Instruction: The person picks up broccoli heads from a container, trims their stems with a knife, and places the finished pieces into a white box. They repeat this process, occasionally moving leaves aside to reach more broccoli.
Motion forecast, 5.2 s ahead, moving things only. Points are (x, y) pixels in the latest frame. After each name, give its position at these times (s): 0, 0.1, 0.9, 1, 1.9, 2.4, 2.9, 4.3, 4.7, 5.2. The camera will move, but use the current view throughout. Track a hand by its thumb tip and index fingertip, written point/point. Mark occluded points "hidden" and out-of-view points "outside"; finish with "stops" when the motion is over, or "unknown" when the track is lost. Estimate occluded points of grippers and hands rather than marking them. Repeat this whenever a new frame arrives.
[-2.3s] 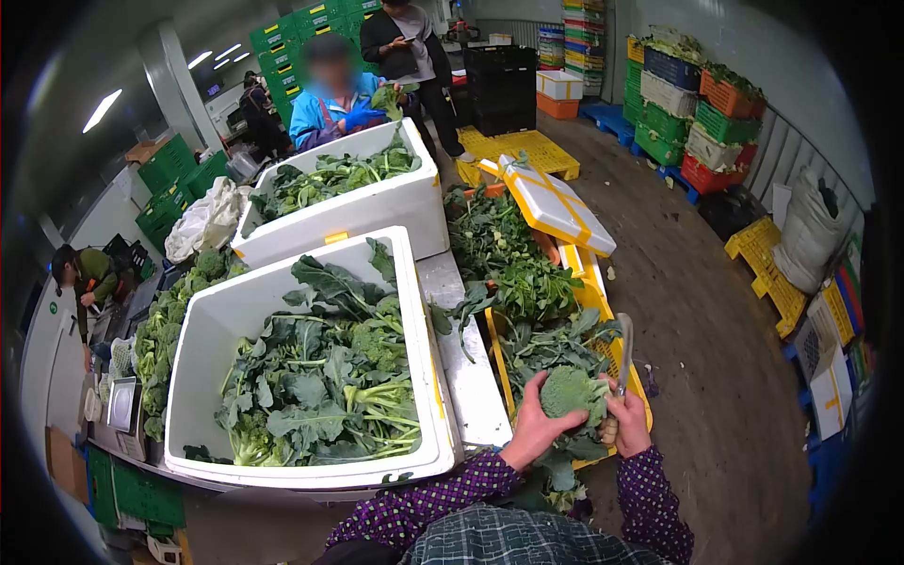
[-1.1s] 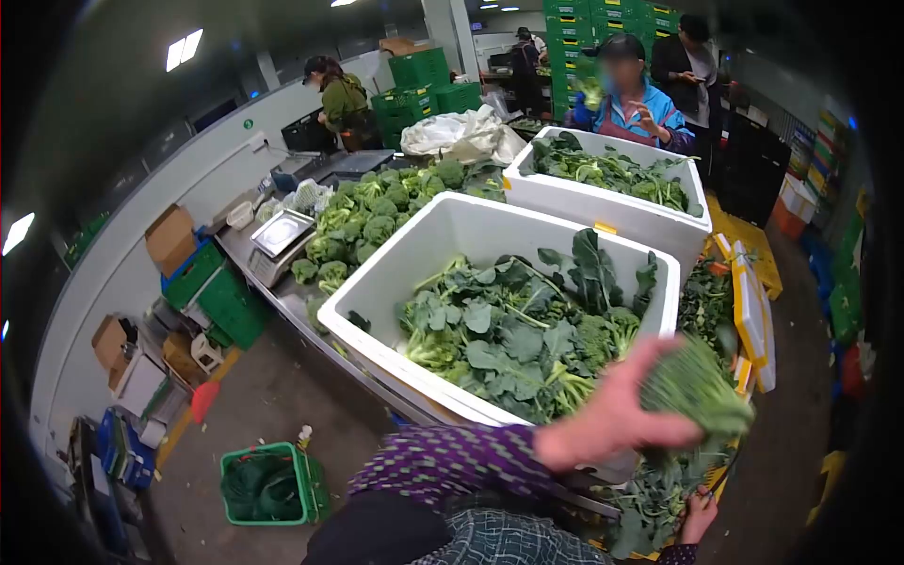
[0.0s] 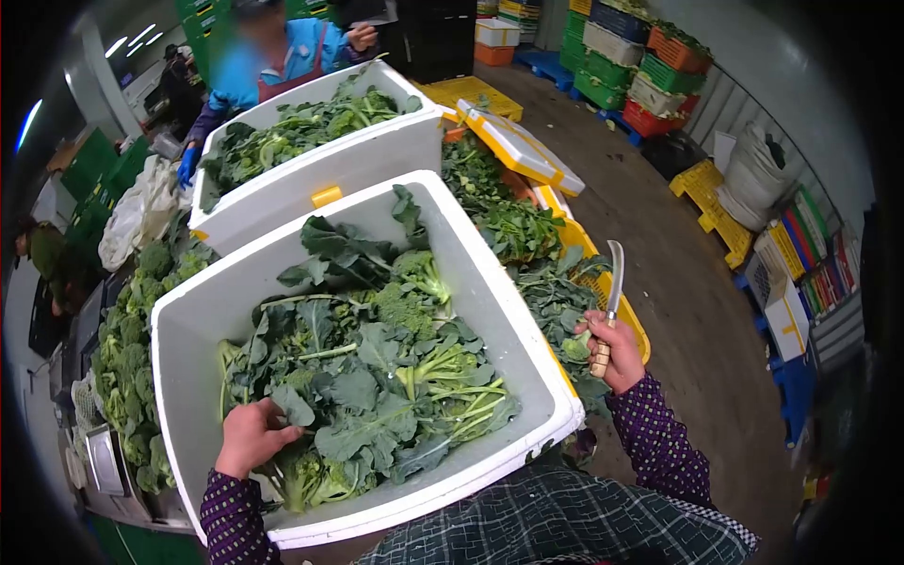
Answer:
curved knife with wooden handle: (612, 308) (611, 309) (497, 322) (487, 330) (631, 241) (665, 262) (686, 234) (651, 276) (642, 282) (639, 260)
broccoli head: hidden hidden (284, 465) (288, 465) (608, 228) (634, 237) (627, 249) (605, 252) (599, 259) (609, 296)
left hand: (297, 434)/(276, 419) (300, 439)/(276, 423) (285, 476)/(267, 429) (297, 477)/(274, 430) (612, 242)/(601, 240) (644, 262)/(630, 228) (625, 282)/(608, 219) (600, 285)/(596, 210) (581, 293)/(592, 229) (582, 329)/(612, 280)
right hand: (596, 321)/(590, 315) (591, 325)/(586, 318) (486, 372)/(472, 346) (480, 378)/(467, 351) (640, 274)/(655, 254) (654, 293)/(654, 285) (666, 243)/(658, 253) (624, 312)/(625, 273) (621, 301)/(626, 275) (612, 311)/(604, 304)

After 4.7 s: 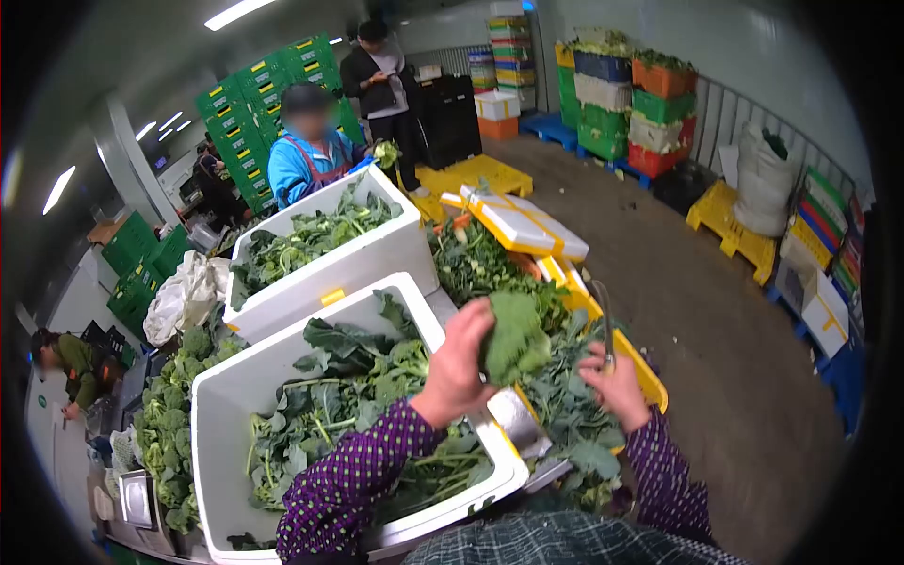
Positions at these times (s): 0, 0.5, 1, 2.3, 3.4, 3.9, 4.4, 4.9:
curved knife with wooden handle: (609, 342) (584, 325) (511, 365) (459, 370) (458, 371) (484, 392) (490, 387) (482, 358)
broccoli head: (514, 336) (543, 366) (344, 391) (243, 434) (238, 431) (234, 438) (128, 422) hidden
left hand: (510, 367)/(492, 313) (515, 399)/(509, 356) (342, 423)/(323, 369) (254, 453)/(225, 422) (249, 450)/(219, 417) (247, 457)/(213, 420) (142, 426)/(112, 413) (354, 403)/(356, 377)
right hand: (585, 365)/(593, 338) (561, 378)/(553, 372) (490, 410)/(485, 385) (451, 407)/(451, 397) (447, 406)/(450, 396) (460, 396)/(466, 387) (468, 391)/(472, 384) (464, 399)/(467, 388)

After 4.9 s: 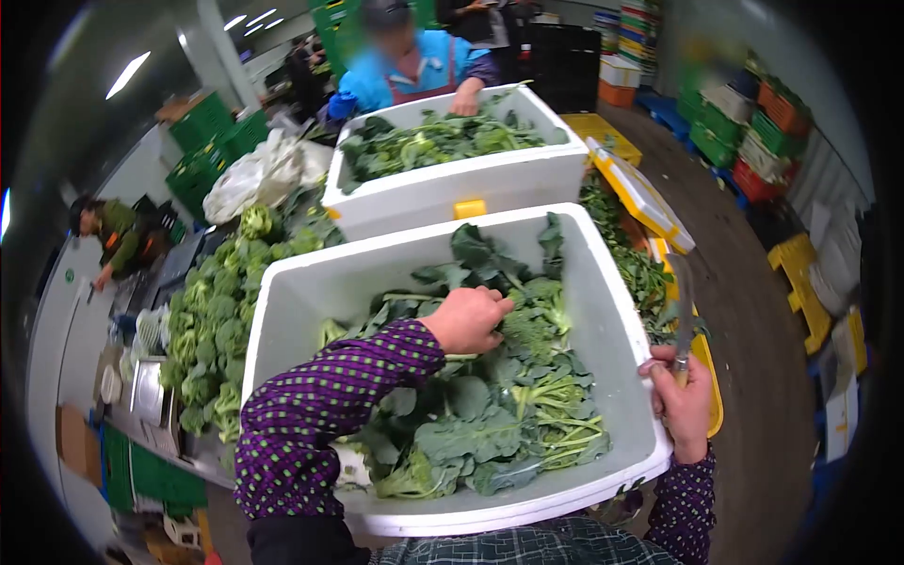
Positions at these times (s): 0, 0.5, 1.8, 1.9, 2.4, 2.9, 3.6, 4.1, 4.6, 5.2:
curved knife with wooden handle: (684, 328) (673, 334) (678, 328) (678, 329) (674, 330) (684, 324) (751, 323) (781, 312) (760, 311) (764, 296)
broccoli head: (547, 299) (547, 299) (546, 311) (549, 312) (548, 310) (578, 229) (737, 290) (734, 296) (714, 280) (730, 314)
left hand: (495, 339)/(505, 308) (533, 357)/(542, 318) (550, 300)/(537, 282) (550, 299)/(539, 285) (560, 301)/(546, 285) (583, 240)/(575, 232) (745, 300)/(726, 286) (746, 322)/(741, 301) (721, 298)/(712, 285) (721, 344)/(740, 285)
right hand: (654, 367)/(654, 355) (648, 375)/(651, 361) (649, 372)/(653, 360) (651, 373)/(654, 360) (651, 374)/(653, 360) (663, 370)/(668, 350) (747, 337)/(759, 326) (758, 334)/(759, 329) (749, 345)/(748, 328) (753, 322)/(746, 328)

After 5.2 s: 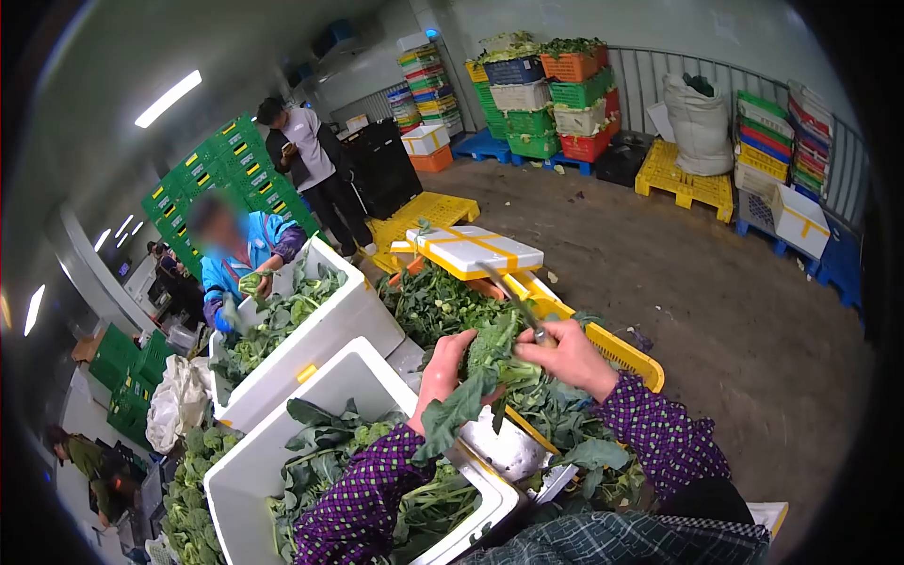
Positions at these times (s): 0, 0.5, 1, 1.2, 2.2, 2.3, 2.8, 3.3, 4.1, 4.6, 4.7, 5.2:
curved knife with wooden handle: (523, 311) (549, 304) (531, 324) (524, 311) (507, 325) (464, 358) (411, 414) (416, 407) (483, 370) (411, 421) stops
broccoli head: (494, 353) (514, 362) (459, 346) (470, 356) (481, 408) (422, 445) (247, 515) (262, 516) (268, 518) stops
left hand: (497, 385)/(474, 332) (495, 389)/(499, 335) (449, 348)/(450, 339) (459, 362)/(453, 344) (471, 461)/(416, 393) (456, 470)/(398, 409) (269, 527)/(222, 504) (282, 527)/(242, 505) (285, 529)/(248, 508) (286, 529)/(249, 507) stops
right hand: (520, 345)/(526, 348) (531, 338)/(536, 345) (524, 366)/(525, 353) (507, 370)/(510, 367) (506, 379)/(481, 373) (470, 403)/(451, 390) (418, 452)/(408, 426) (422, 447)/(416, 430) (484, 395)/(484, 387) (425, 447)/(409, 415) stops

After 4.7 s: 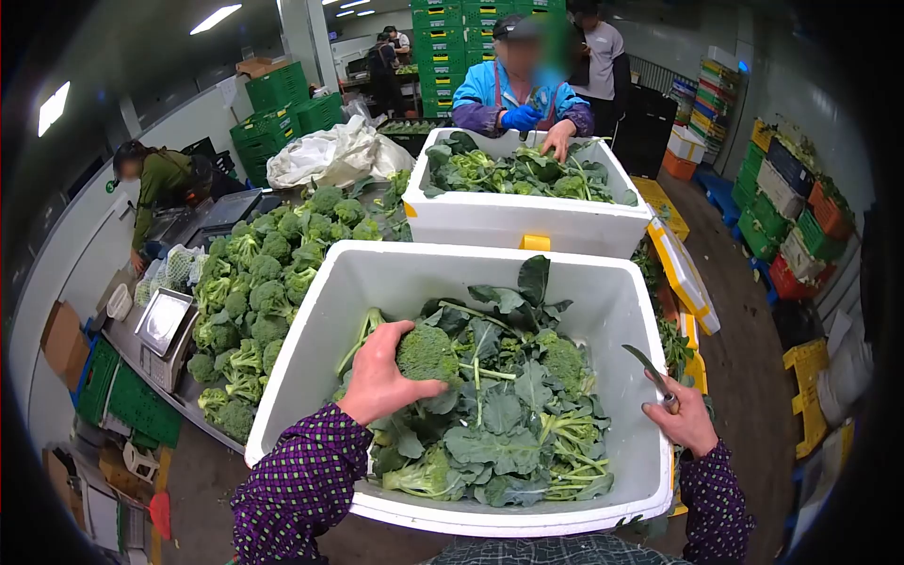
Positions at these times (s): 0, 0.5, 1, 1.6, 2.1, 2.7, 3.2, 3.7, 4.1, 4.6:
curved knife with wooden handle: (655, 380) (657, 378) (662, 375) (668, 376) (670, 374) (675, 376) (680, 381) (681, 388) (683, 391) (685, 379)
broccoli head: (427, 356) (428, 357) (431, 361) (435, 366) (437, 369) (416, 342) (368, 310) hidden hidden hidden
left hand: (441, 384)/(410, 326) (439, 386)/(410, 331) (442, 389)/(416, 335) (446, 393)/(420, 339) (445, 395)/(420, 339) (430, 368)/(396, 315) (335, 298)/(365, 292) (266, 262)/(229, 242) (415, 351)/(413, 328) (566, 379)/(569, 349)

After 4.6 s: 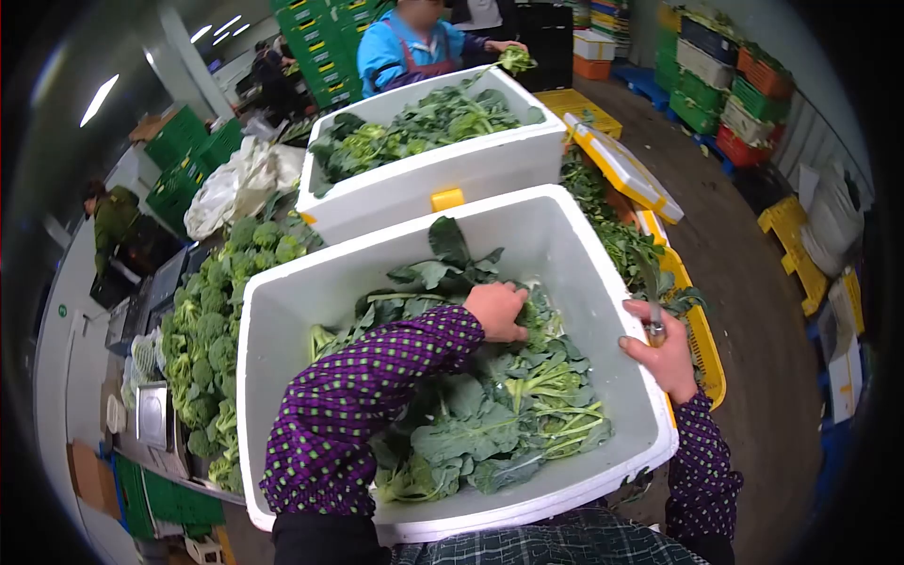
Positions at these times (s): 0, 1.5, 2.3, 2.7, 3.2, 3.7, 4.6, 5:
curved knife with wooden handle: (654, 304) (653, 286) (678, 298) (671, 301) (656, 292) (724, 267) (691, 293) (720, 290)
broccoli head: (534, 319) (538, 323) (620, 284) (625, 282) (632, 278) (623, 281) (647, 330) (643, 324)
left hand: (521, 336)/(515, 301) (528, 347)/(484, 310) (648, 292)/(589, 251) (646, 293)/(601, 244) (647, 288)/(610, 240) (639, 306)/(619, 227) (670, 373)/(649, 289) (663, 360)/(627, 278)
right hand: (625, 344)/(627, 309) (630, 323)/(633, 285) (686, 322)/(689, 292) (678, 328)/(690, 316) (663, 326)/(671, 315) (710, 316)/(704, 297) (695, 327)/(699, 308) (702, 336)/(683, 317)

